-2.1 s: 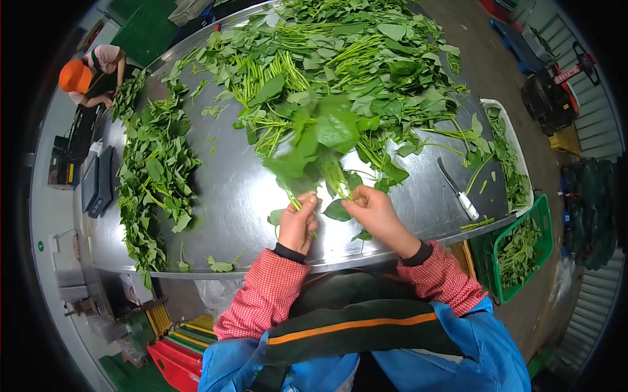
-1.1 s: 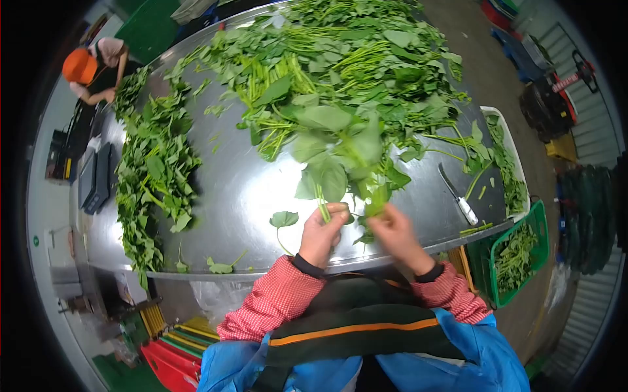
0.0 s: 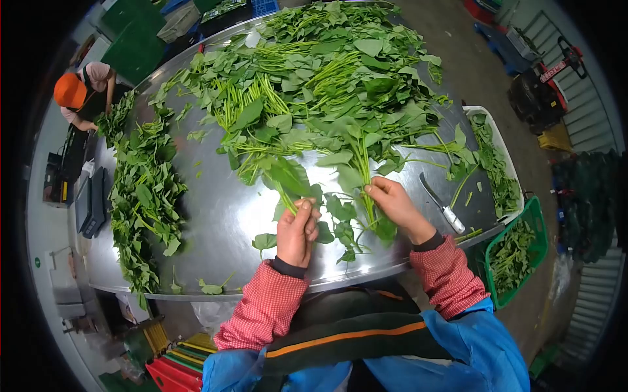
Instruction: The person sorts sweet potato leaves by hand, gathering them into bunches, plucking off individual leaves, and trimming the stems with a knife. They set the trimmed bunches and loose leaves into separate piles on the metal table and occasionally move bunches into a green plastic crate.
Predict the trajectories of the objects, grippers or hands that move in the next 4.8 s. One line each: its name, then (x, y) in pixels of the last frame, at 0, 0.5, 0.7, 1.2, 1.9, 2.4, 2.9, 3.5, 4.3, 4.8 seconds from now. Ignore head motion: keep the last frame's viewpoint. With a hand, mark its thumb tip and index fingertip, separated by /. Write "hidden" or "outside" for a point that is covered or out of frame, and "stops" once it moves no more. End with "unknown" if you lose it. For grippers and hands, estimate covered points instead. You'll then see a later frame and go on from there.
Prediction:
small bunch of sweet potato leaves: (287, 184) (290, 175) (298, 193) (232, 254) (123, 215) hidden hidden hidden hidden hidden
handful of sweet potato shoots: (359, 165) (351, 171) (339, 175) hidden hidden hidden hidden hidden hidden hidden
large bundle of sweet potato leaves: hidden hidden hidden hidden hidden (309, 79) (353, 62) (350, 64) (392, 49) (394, 59)
left hand: (307, 203)/(312, 201) (307, 192)/(319, 190) (309, 219)/(322, 223) (214, 264)/(222, 264) (205, 269)/(209, 263) (232, 239)/(238, 236) (272, 219)/(275, 216) (276, 218)/(280, 216) (293, 210)/(296, 210) (367, 114)/(359, 65)
right hand: (366, 189)/(367, 195) (365, 203)/(372, 202) (336, 222)/(338, 211) (232, 247)/(232, 243) (138, 248)/(127, 230) (287, 159)/(285, 149) (328, 89)/(319, 72) (325, 86)/(320, 73) (448, 29)/(444, 14) (426, 71)/(413, 42)

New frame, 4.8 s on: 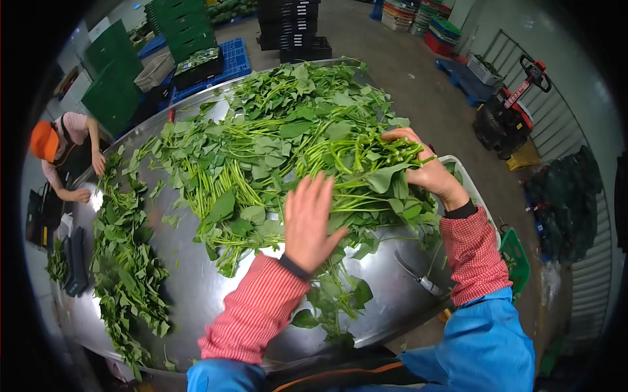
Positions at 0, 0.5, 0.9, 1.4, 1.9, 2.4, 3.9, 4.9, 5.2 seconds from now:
large bundle of sweet potato leaves: (368, 171) (403, 146) (403, 155) (432, 195) (389, 300) (329, 317) (314, 308) (283, 305) (278, 298)
left hand: (341, 224)/(331, 179) (297, 236)/(305, 215) (397, 190)/(367, 125) (443, 204)/(413, 159) (391, 269)/(377, 232) (352, 310)/(352, 281) (325, 312)/(328, 288) (263, 328)/(234, 306) (230, 313)/(228, 298)
right hand: (400, 172)/(387, 140) (444, 137)/(432, 113) (425, 163)/(415, 124) (436, 206)/(456, 147) (384, 273)/(406, 228) (405, 278)/(409, 240) (382, 291)/(380, 288) (310, 309)/(323, 291) (319, 287)/(326, 264)

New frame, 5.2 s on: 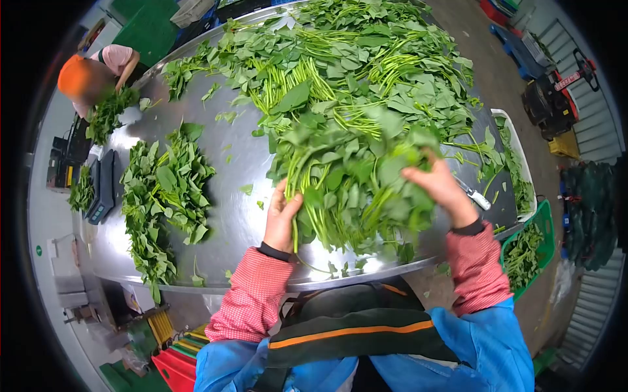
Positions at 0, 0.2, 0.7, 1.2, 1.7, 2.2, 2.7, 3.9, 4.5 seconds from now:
large bundle of sweet potato leaves: (351, 186) (334, 199) stops
aligned bunch of sweet potato stems: hidden (274, 191) (247, 202) (208, 217) (222, 215) (210, 214) (234, 221) (206, 212) (225, 211)
left hand: (298, 195)/(297, 181) (274, 212)/(285, 210) (269, 230)/(267, 219) (222, 222)/(224, 221) (238, 219)/(251, 220) (226, 222)/(241, 227) (254, 229)/(261, 228) (225, 222)/(225, 215) (241, 228)/(247, 225)
right hand: (403, 172)/(407, 155) (432, 157)/(442, 135) (278, 245)/(290, 241) (271, 268)/(278, 266) (313, 223)/(322, 221) (308, 221)/(321, 221) (265, 238)/(276, 240) (299, 236)/(310, 231) (303, 233)/(310, 229)

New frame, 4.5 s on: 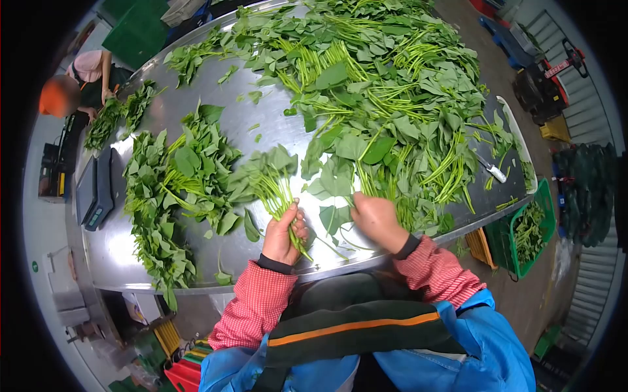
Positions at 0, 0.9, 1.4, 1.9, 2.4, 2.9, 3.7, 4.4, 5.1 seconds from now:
aligned bunch of sweet potato stems: (272, 188) (264, 184) (285, 190) (260, 179) (282, 181) (290, 180) (291, 195) (283, 181) (282, 180)
single sweet potato sprig: hidden hidden hidden hidden hidden hidden (356, 186) (561, 171) hidden
left hand: (293, 205)/(297, 202) (290, 194)/(290, 190) (317, 208)/(315, 202) (288, 197)/(289, 195) (310, 204)/(311, 204) (324, 205)/(322, 203) (327, 227)/(323, 223) (319, 208)/(315, 211) (315, 202)/(313, 207)
right hand: (354, 208)/(360, 204) (341, 225)/(350, 220) (328, 206)/(329, 209) (346, 252)/(353, 247) (376, 193)/(385, 196) (363, 201)/(375, 206) (354, 216)/(366, 211) (564, 201)/(553, 196) (365, 188)/(366, 189)

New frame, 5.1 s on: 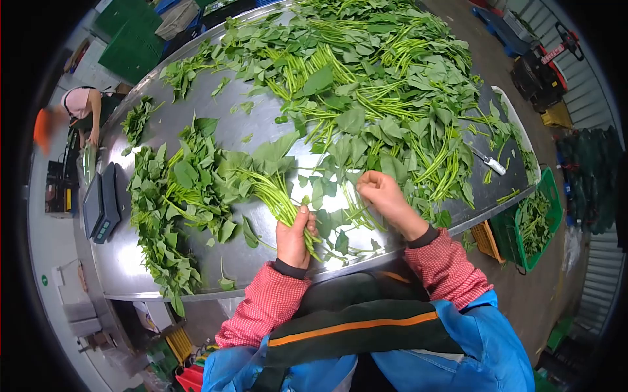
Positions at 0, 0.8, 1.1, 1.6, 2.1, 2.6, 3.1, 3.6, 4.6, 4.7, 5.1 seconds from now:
aligned bunch of sweet potato stems: (272, 188) (293, 189) (286, 187) (279, 191) (275, 185) (317, 188) (307, 187) (309, 192) (292, 185) (300, 183) (285, 173)
left hand: (304, 208)/(303, 212) (331, 213)/(326, 206) (319, 210)/(316, 209) (307, 211)/(304, 202) (298, 201)/(299, 198) (353, 217)/(352, 208) (337, 215)/(335, 209) (336, 218)/(334, 210) (320, 207)/(316, 203) (324, 211)/(321, 208) (306, 194)/(305, 186)
right hand: (354, 191)/(355, 192) (343, 191)/(355, 188) (354, 198)/(357, 197) (378, 206)/(386, 204) (413, 186)/(413, 184) (363, 201)/(366, 197) (345, 251)/(344, 241) (347, 218)/(353, 218) (350, 215)/(353, 214) (342, 227)/(348, 222) (372, 241)/(378, 239)

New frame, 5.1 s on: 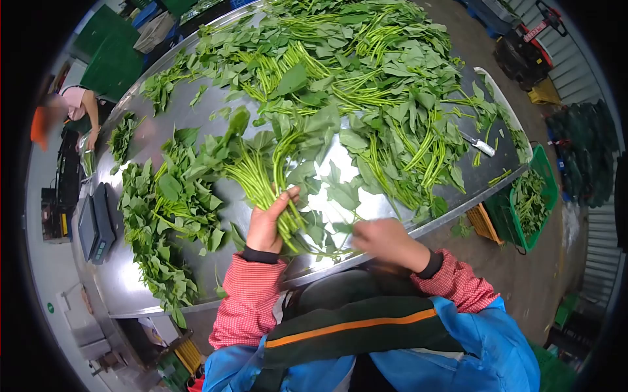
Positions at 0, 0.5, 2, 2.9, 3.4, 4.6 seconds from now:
aligned bunch of sweet potato stems: (263, 176) (283, 172) (266, 182) (297, 177) (298, 177) (290, 180)
left hand: (285, 195)/(285, 187) (309, 200)/(310, 195) (300, 200)/(297, 197) (322, 206)/(321, 197) (328, 202)/(324, 198) (325, 188)/(315, 189)
right hand: (359, 237)/(366, 234) (399, 175)/(402, 174) (353, 193)/(365, 194) (409, 188)/(415, 186) (428, 188)/(430, 177) (371, 188)/(378, 194)

